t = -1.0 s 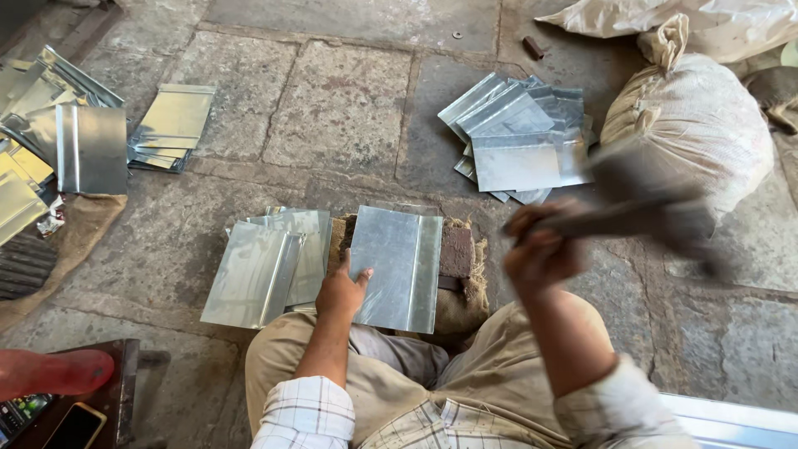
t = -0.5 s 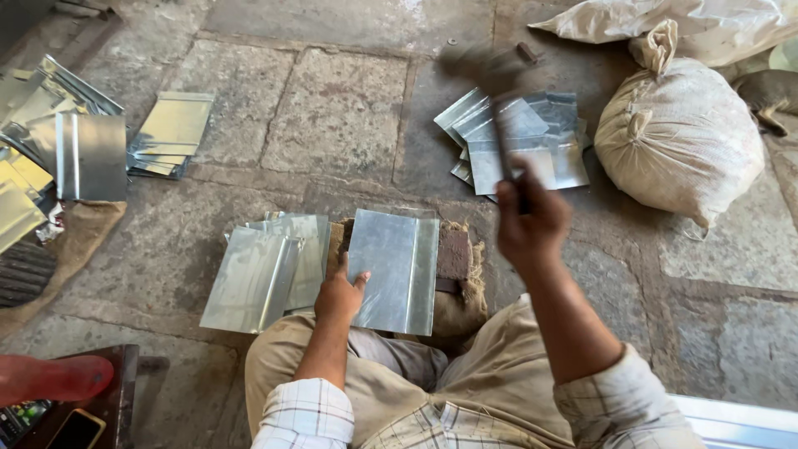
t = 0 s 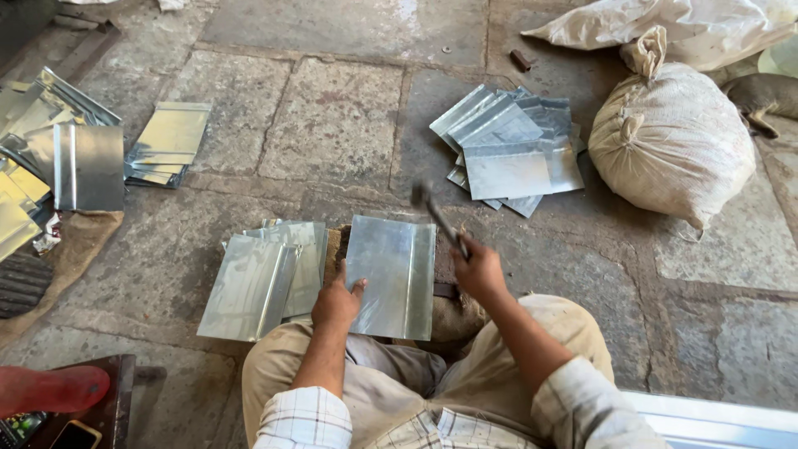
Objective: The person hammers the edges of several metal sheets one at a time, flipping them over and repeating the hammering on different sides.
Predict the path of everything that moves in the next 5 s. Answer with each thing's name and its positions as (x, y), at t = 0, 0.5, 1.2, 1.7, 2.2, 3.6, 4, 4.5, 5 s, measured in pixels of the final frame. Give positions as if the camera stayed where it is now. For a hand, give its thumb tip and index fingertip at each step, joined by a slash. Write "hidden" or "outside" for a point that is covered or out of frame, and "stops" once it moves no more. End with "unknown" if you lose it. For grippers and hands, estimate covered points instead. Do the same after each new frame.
hammer with dark handle: (443, 224) (441, 239) (475, 281) (476, 283) (474, 282) (481, 277) (522, 164) (447, 252) (467, 272)
silver metal sheet with folded edge: (390, 277) (389, 278) (403, 217) (386, 265) (367, 254) (354, 240) (354, 239) (353, 239) (360, 241)
left hand: (365, 280)/(342, 258) (366, 280)/(334, 259) (359, 246)/(353, 252) (337, 261)/(329, 271) (343, 252)/(326, 262) (345, 242)/(318, 256) stops
right hand: (452, 248)/(457, 235) (439, 254)/(444, 246) (462, 286)/(464, 293) (461, 286)/(463, 293) (467, 293)/(470, 298) (471, 293)/(471, 300) (519, 231)/(512, 222) (461, 285)/(462, 275) (464, 298)/(458, 291)

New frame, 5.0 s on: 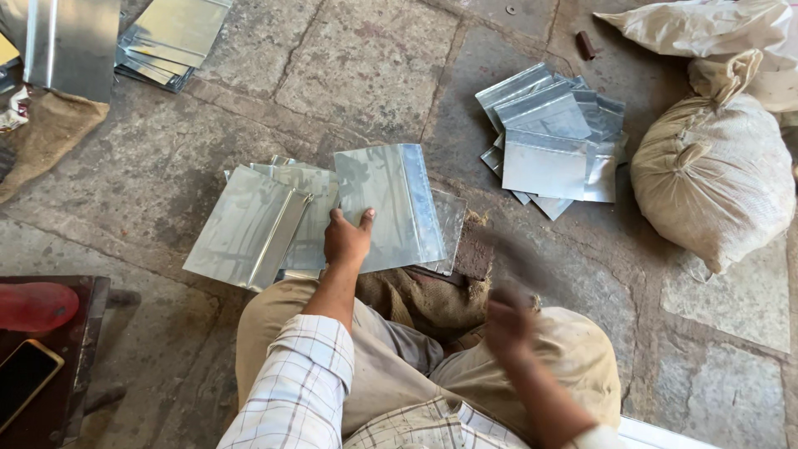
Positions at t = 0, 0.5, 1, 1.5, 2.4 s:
hammer with dark handle: (511, 274) (742, 280) (550, 208) (456, 263) (522, 213)
silver metal sheet with folded edge: (388, 207) (393, 211) (398, 214) (399, 215) (405, 224)
left hand: (374, 207)/(340, 210) (380, 211)/(345, 211) (384, 214)/(346, 205) (387, 215)/(342, 192) (390, 224)/(350, 199)
right hand: (503, 302)/(495, 291) (708, 308)/(680, 294) (551, 255)/(549, 249) (474, 290)/(475, 288) (534, 261)/(536, 251)

